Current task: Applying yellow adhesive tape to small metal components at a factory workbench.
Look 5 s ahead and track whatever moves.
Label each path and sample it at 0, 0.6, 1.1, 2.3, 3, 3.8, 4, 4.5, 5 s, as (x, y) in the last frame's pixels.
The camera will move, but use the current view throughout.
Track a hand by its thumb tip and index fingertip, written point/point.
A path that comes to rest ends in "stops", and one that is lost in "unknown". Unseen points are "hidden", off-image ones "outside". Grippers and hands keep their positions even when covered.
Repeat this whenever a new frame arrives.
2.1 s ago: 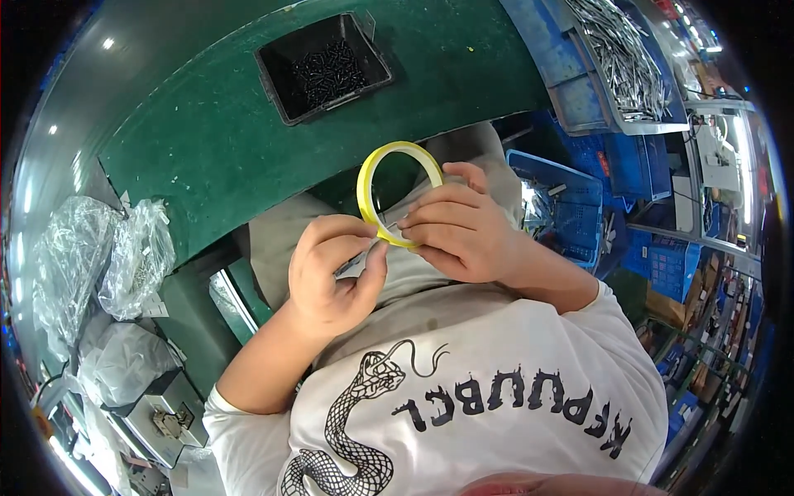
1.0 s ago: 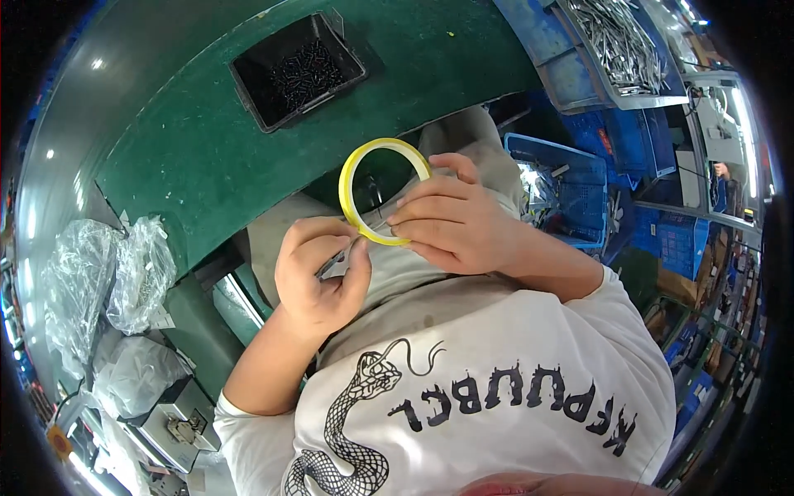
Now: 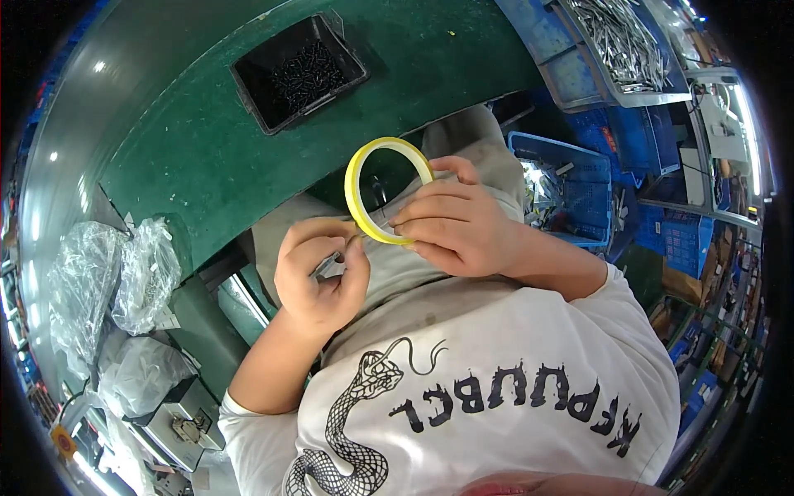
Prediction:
yellow tape roll: (391, 191) (393, 190) (406, 209) (401, 209) (403, 207) (401, 207) (407, 199) (409, 193) (402, 203)
flat silver metal strip: (328, 264) (338, 256) (353, 265) (333, 275) (352, 252) (355, 259) (354, 259) (342, 253) (346, 268)
left hand: (357, 240)/(336, 238) (358, 235)/(340, 228) (369, 240)/(352, 240) (364, 245)/(340, 248) (363, 235)/(351, 230) (368, 238)/(351, 241) (369, 242)/(353, 242) (367, 234)/(343, 229) (363, 236)/(355, 237)
right hand: (415, 243)/(403, 232) (415, 236)/(405, 228) (414, 257)/(404, 248) (411, 261)/(398, 249) (411, 252)/(399, 243) (411, 254)/(399, 245) (414, 246)/(401, 235) (415, 245)/(406, 233) (415, 256)/(403, 243)

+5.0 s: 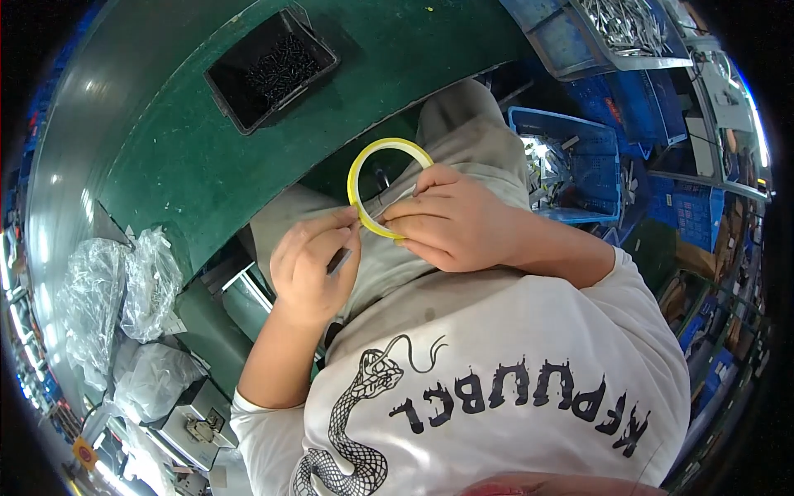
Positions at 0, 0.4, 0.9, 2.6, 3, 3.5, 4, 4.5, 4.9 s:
yellow tape roll: (392, 188) (389, 195) (393, 189) (413, 206) (413, 206) (413, 206) (402, 206) (387, 194) (392, 188)
flat silver metal strip: (337, 260) (339, 258) (333, 246) (359, 222) (361, 224) (364, 224) (353, 225) (343, 216) (339, 223)
left hand: (354, 226)/(342, 228) (358, 225)/(341, 229) (353, 222)/(330, 226) (367, 226)/(365, 221) (371, 230)/(365, 221) (375, 231)/(365, 217) (372, 228)/(348, 200) (344, 205)/(346, 199) (341, 204)/(340, 200)
right hand: (410, 242)/(396, 230) (405, 248)/(390, 237) (401, 241)/(391, 229) (390, 219)/(389, 213) (390, 219)/(393, 213) (388, 220)/(394, 211) (390, 236)/(375, 196) (409, 222)/(380, 198) (411, 219)/(385, 201)

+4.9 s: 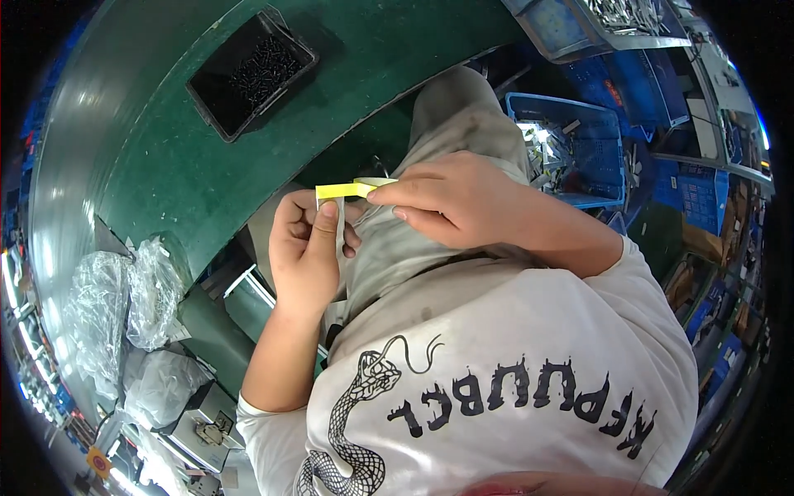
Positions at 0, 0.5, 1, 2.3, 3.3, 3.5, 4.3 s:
yellow tape roll: (382, 185) (381, 190) (378, 181) (340, 97) (316, 28) (317, 16) (381, 39)
flat silver metal strip: (331, 223) (333, 217) (333, 217) (319, 192) (286, 98) (268, 95) hidden
left hand: (331, 204)/(331, 200) (354, 218)/(326, 194) (328, 202)/(332, 187) (308, 99)/(310, 112) (266, 31)/(273, 39) (245, 27)/(253, 35) (409, 160)/(431, 141)
right hand: (404, 216)/(376, 199) (405, 216)/(379, 202) (401, 217)/(369, 199) (384, 109)/(338, 104) (312, 20)/(296, 25) (314, 13)/(300, 14) (392, 225)/(375, 206)

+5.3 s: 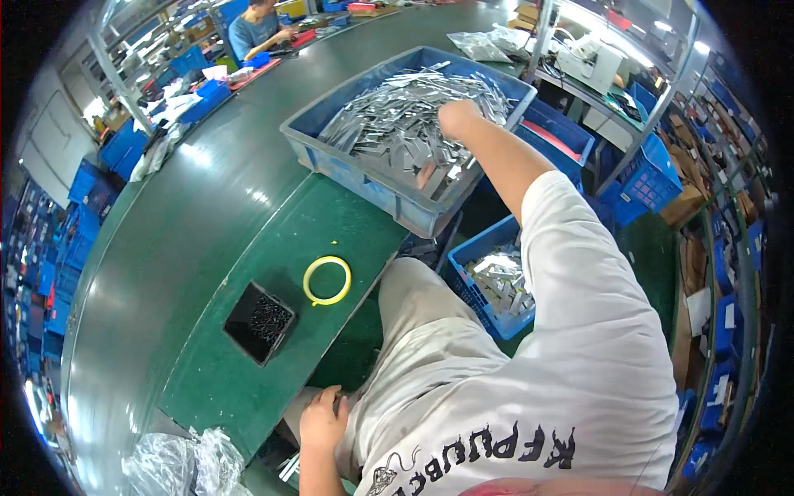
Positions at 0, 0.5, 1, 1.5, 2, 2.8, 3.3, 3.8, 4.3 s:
yellow tape roll: (328, 280) (328, 280) (328, 280) (328, 280) (342, 324) (347, 373) stops
flat silver metal strip: hidden hidden (362, 132) (345, 391) (340, 399) (341, 401) (341, 405) (350, 426) (329, 397)
left hand: (344, 400)/(338, 389) (345, 391)/(339, 382) (350, 398)/(334, 383) (363, 400)/(356, 395) (329, 392)/(349, 388) (343, 396)/(346, 397) (343, 392)/(352, 405) (332, 395)/(348, 411) (335, 393)/(322, 387)
right hand: (448, 128)/(450, 125) (441, 132)/(440, 130) (403, 131)/(409, 126) (345, 364)/(328, 343) (362, 333)/(355, 324) (365, 387)/(361, 377) (364, 391)/(361, 380) (365, 392)/(358, 382) (367, 384)/(346, 375)

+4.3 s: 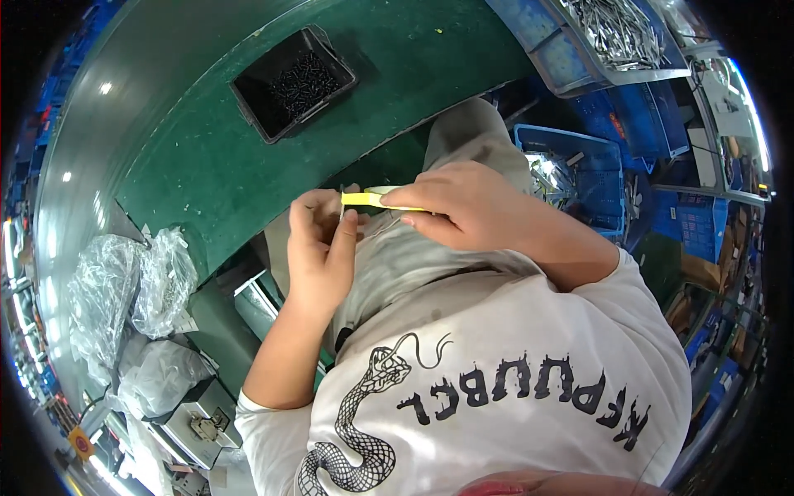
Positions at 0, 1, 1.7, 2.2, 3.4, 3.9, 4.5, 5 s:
yellow tape roll: (397, 198) (402, 200) (403, 193) (404, 196) hidden (413, 78) stops
flat silver metal strip: (342, 219) (357, 224) (346, 227) (354, 254) (298, 123) (363, 239) (547, 167) hidden
left hand: (353, 215)/(339, 201) (374, 224)/(349, 206) (338, 212)/(339, 203) (341, 208)/(349, 205) (297, 61)/(304, 69) (333, 162)/(361, 155) (380, 229)/(338, 160) (370, 228)/(369, 191)
right hand: (411, 222)/(389, 197) (417, 220)/(389, 205) (416, 215)/(392, 195) (416, 220)/(388, 204) (368, 53)/(351, 56) (423, 133)/(399, 119) (553, 186)/(553, 178) (579, 17)/(572, 9)

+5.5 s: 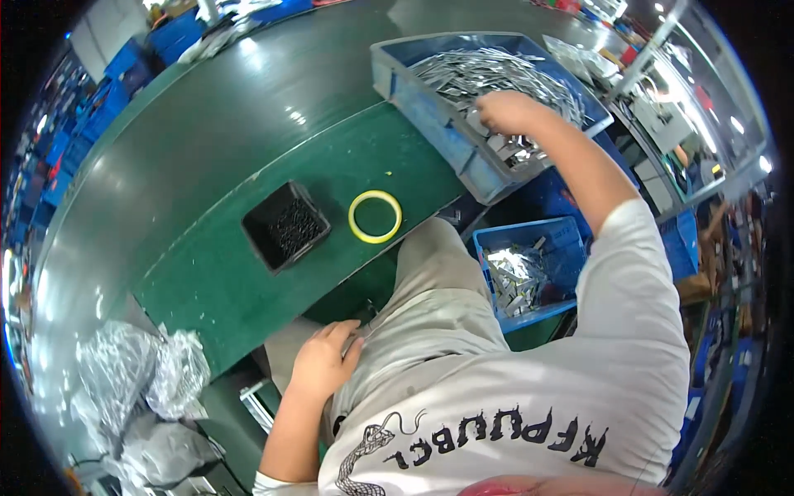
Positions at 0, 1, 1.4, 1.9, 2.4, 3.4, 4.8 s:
yellow tape roll: (375, 217) (375, 215) (367, 292) (364, 309) (367, 312) (365, 309) (371, 317)
flat silver metal strip: (479, 123) (326, 328) (309, 348) (325, 357) (334, 359) (335, 359) (348, 361)
left hand: (359, 342)/(355, 326) (349, 329)/(350, 338) (345, 338)/(337, 342) (350, 345)/(339, 343) (350, 348)/(344, 338) (350, 348)/(344, 341) (343, 350)/(342, 339)
right hand: (495, 123)/(493, 121) (372, 239)/(378, 224) (381, 326)/(382, 318) (383, 347)/(381, 336) (385, 349)/(381, 341) (384, 346)/(382, 339) (385, 354)/(383, 347)

